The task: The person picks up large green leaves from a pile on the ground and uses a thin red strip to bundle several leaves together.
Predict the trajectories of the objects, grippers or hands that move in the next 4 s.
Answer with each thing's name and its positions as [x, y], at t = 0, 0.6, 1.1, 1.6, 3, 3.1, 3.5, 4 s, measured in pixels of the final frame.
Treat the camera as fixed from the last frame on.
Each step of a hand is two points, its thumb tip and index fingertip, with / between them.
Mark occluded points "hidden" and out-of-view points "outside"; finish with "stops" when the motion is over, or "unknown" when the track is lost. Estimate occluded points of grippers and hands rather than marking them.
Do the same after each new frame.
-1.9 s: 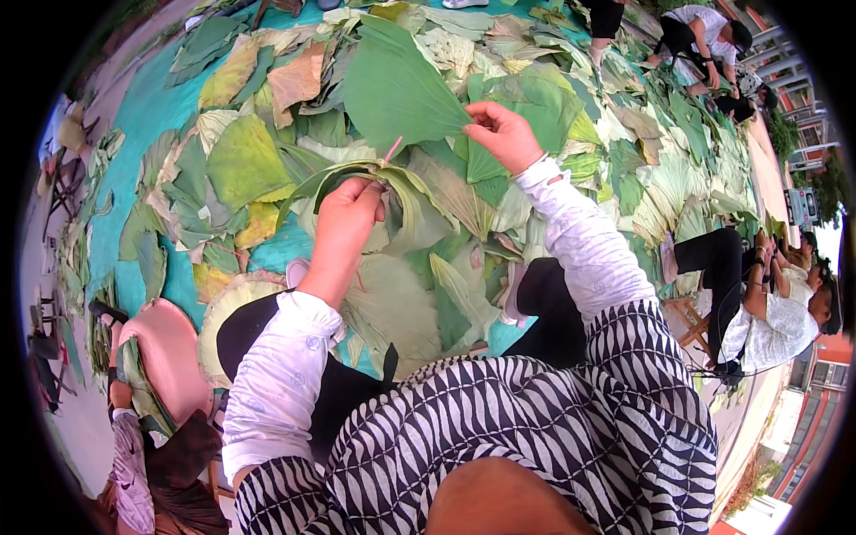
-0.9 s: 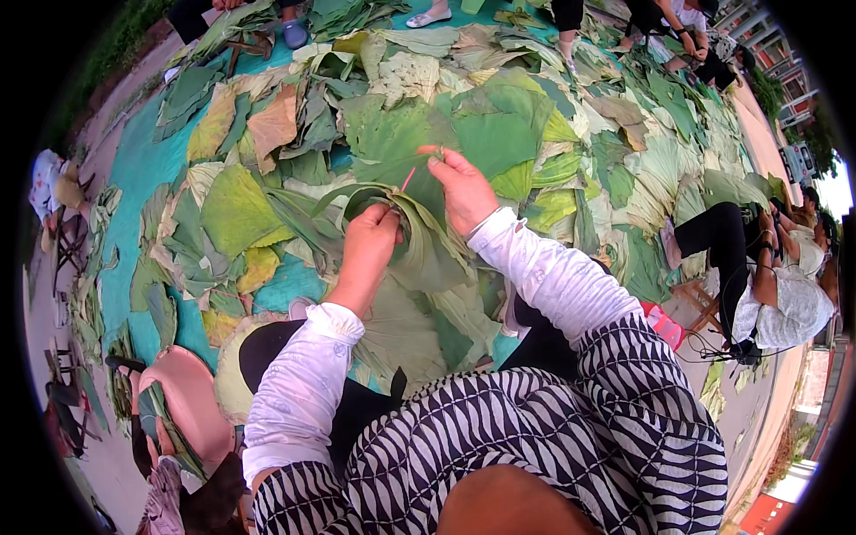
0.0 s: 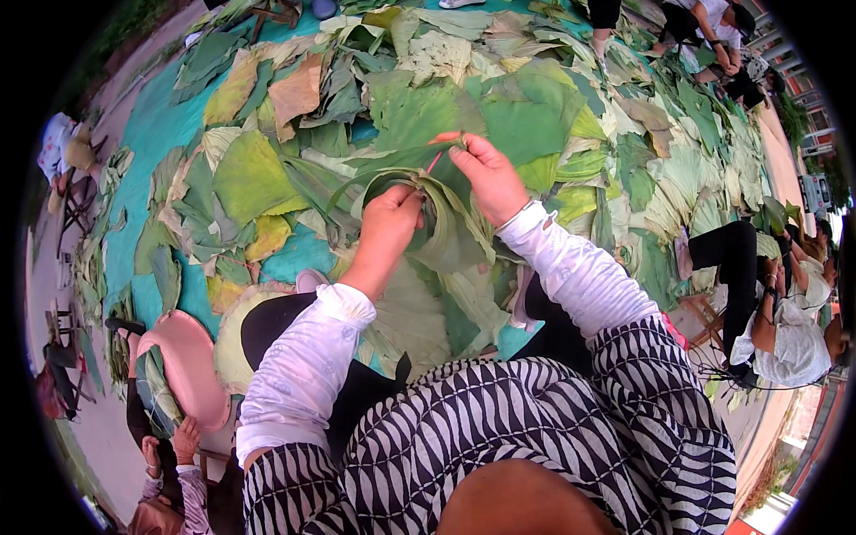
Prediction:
thin red strip: [435, 162] [398, 151] [301, 163] [362, 163] [438, 151] [450, 160] [433, 159] [405, 206]
bunch of folded green leaves: [445, 221] [418, 230] [360, 226] [395, 226] [437, 229] [440, 232] [441, 250] [440, 306]
folded green leaf: [401, 159] [426, 194] hidden hidden hidden hidden hidden hidden
pale brownish veined leaf: [460, 205] [460, 205] [455, 201] [466, 126] [401, 159] [410, 164] [410, 171] hidden
left hand: [418, 191]/[426, 197] [378, 193]/[387, 200] [298, 208]/[303, 210] [345, 207]/[350, 210] [420, 192]/[427, 192] [422, 196]/[428, 195] [399, 199]/[399, 194] [430, 249]/[393, 232]
right hand: [455, 150]/[440, 137] [489, 120]/[474, 106] [483, 239]/[488, 245] [554, 108]/[557, 98] [473, 150]/[457, 134] [464, 160]/[452, 153] [449, 155]/[445, 160] [417, 200]/[417, 199]

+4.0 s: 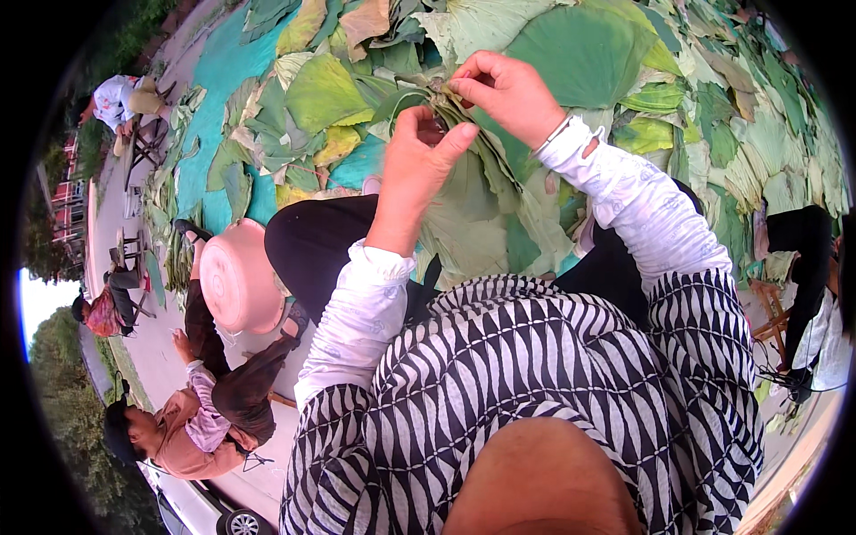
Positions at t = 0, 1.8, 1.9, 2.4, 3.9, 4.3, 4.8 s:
thin red strip: [445, 86] [422, 120] [449, 118] [426, 116] [398, 105] [403, 76] [490, 96]
bunch of folded green leaves: [465, 167] [473, 214] [485, 214] [467, 207] stops
green leaf with brown edges: hidden [468, 129] [468, 129] [468, 129] [505, 144] [500, 84] [511, 67]
left hand: [467, 122]/[437, 115] [414, 224]/[415, 223] [410, 229]/[410, 226] [413, 146]/[425, 155] [370, 121]/[384, 131] [393, 89]/[405, 101] [484, 133]/[475, 98]
right hand: [457, 80]/[459, 81] [435, 91]/[433, 96] [443, 95]/[440, 100] [446, 86]/[449, 91] [519, 158]/[529, 167] [523, 85]/[529, 89] [547, 36]/[536, 40]

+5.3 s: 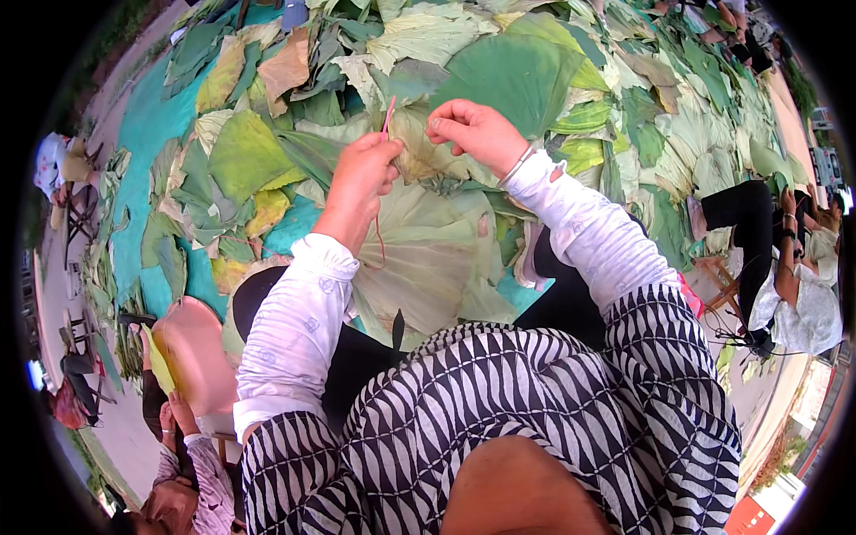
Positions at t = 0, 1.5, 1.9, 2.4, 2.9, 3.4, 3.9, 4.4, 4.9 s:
thin red strip: [388, 118] [396, 115] [406, 113] [402, 106] [419, 105] [405, 100] [390, 96] [386, 111] [428, 132]
green leaf with brown edges: [419, 140] [414, 153] [421, 148] [414, 145] [391, 109] [381, 113] [370, 118] [358, 123] [431, 176]
left hand: [397, 140]/[399, 139] [403, 141]/[407, 139] [408, 137]/[410, 138] [406, 133]/[407, 132] [418, 134]/[423, 135] [412, 135]/[416, 141] [393, 122]/[398, 120] [392, 131]/[393, 135] [413, 149]/[418, 154]
right hand: [433, 117]/[429, 119] [210, 484]/[204, 461] [215, 490]/[207, 468] [213, 492]/[203, 474] [211, 502]/[197, 486] [165, 476]/[146, 453] [406, 162]/[390, 136] [416, 156]/[398, 130] [466, 104]/[457, 97]

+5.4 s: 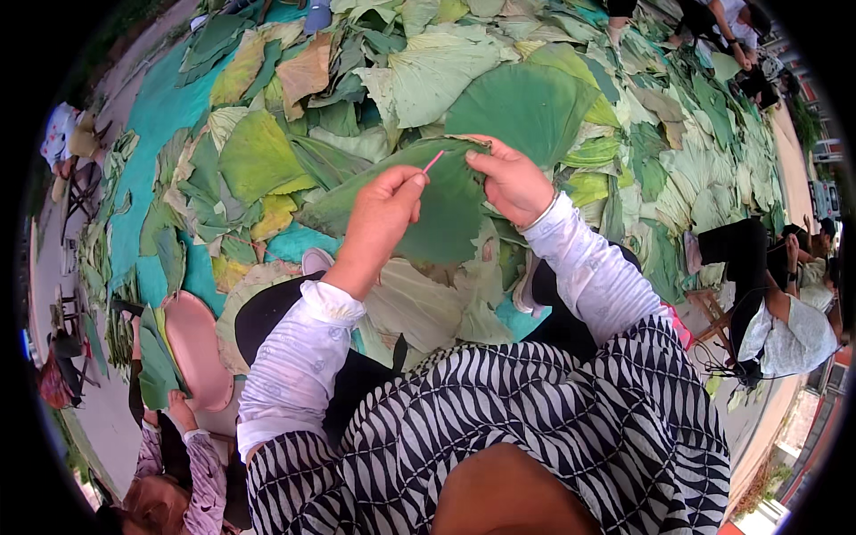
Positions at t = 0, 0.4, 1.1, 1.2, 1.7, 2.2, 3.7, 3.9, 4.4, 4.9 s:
thin red strip: [432, 163] [453, 170] [451, 175] [450, 177] [447, 177] [442, 199] [425, 182] [425, 175] [420, 190] [414, 159]
green leaf with brown edges: [425, 207] [437, 221] [444, 219] [446, 215] [447, 230] [430, 218] [432, 304] [423, 302] [439, 298] [439, 298]
left hand: [424, 175]/[430, 178] [438, 183]/[443, 188] [437, 186]/[439, 190] [438, 185]/[440, 191] [441, 181]/[448, 185] [430, 206]/[428, 180] [377, 280]/[377, 270] [358, 271]/[357, 264] [404, 189]/[413, 189] [402, 173]/[409, 176]
right hand: [474, 150]/[460, 137] [484, 161]/[462, 141] [474, 178]/[456, 150] [471, 181]/[452, 153] [471, 170]/[460, 158] [453, 194]/[450, 189] [455, 157]/[454, 159] [453, 164]/[452, 166] [442, 172]/[439, 169] [523, 177]/[524, 180]

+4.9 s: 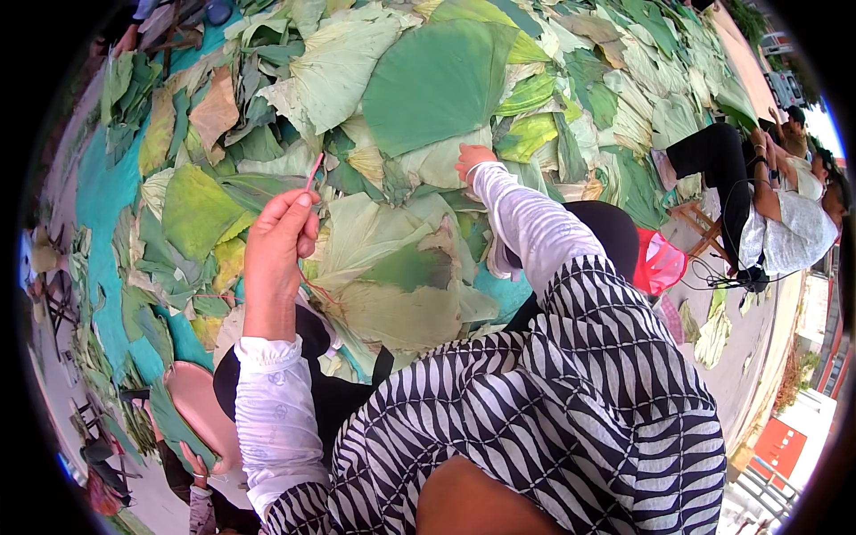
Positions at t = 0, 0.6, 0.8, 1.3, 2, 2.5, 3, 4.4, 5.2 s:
thin red strip: [314, 173] [344, 173] [347, 169] [365, 157] [360, 160] [335, 178] [352, 175] [347, 152] [346, 158]
large dark green fan-shaped leaf: [436, 83] [459, 55] [422, 69] [323, 209] [345, 198] [341, 189] [251, 275] [302, 268] [316, 333]
green leaf with pale underside: [448, 160] [448, 160] [448, 160] [448, 160] [448, 160] [448, 160] hidden hidden [449, 128]
left hand: [306, 192]/[316, 192] [332, 192]/[342, 194] [338, 183]/[347, 186] [356, 171]/[363, 172] [351, 175]/[359, 175] [331, 195]/[340, 197] [340, 188]/[349, 190] stops
right hand: [462, 139]/[465, 142] [490, 76]/[496, 82] [456, 43]/[458, 41] [416, 108]/[401, 104] [389, 138]/[376, 129] [360, 162]/[351, 147] [380, 159]/[366, 142] [487, 109]/[493, 111] [470, 92]/[477, 91]

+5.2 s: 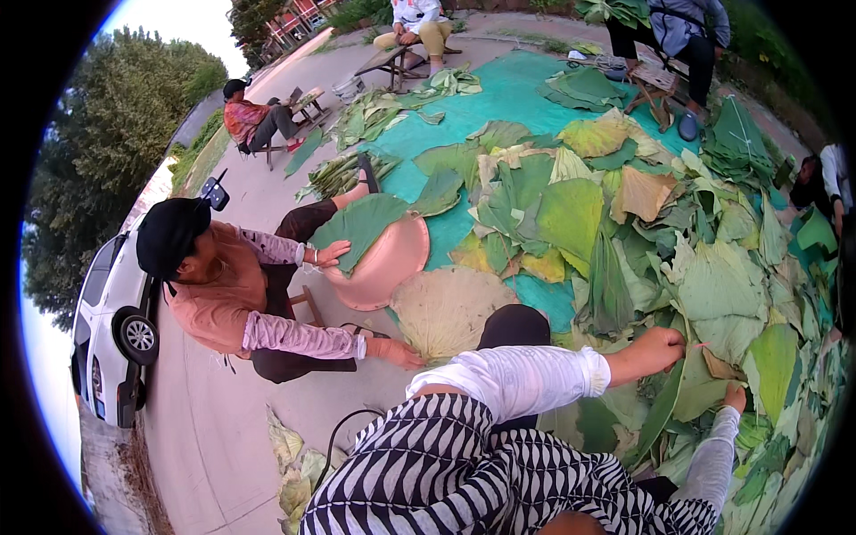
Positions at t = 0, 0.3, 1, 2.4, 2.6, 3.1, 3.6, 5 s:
thin red strip: [697, 345] [681, 313] [693, 333] [695, 339] [697, 337] [702, 336] [707, 350] hidden
large dark green fan-shaped leaf: [666, 395] [658, 363] [677, 368] [663, 392] [670, 382] [669, 388] [679, 380] [650, 392]
green leaf with pale underside: [700, 385] [728, 320] [717, 392] [689, 388] [693, 378] [697, 373] [709, 350] [671, 363]
left hand: [681, 347]/[680, 354] [666, 320]/[667, 329] [676, 335]/[678, 342] [684, 341]/[686, 347] [685, 342]/[687, 349] [689, 339]/[688, 347] [695, 351]/[693, 360] [670, 371]/[669, 358]
right hand: [728, 381]/[731, 385] [742, 348]/[742, 345] [735, 405]/[734, 395] [713, 351]/[716, 340] [712, 351]/[716, 336] [721, 348]/[719, 331] [724, 357]/[722, 341] [689, 366]/[689, 365]

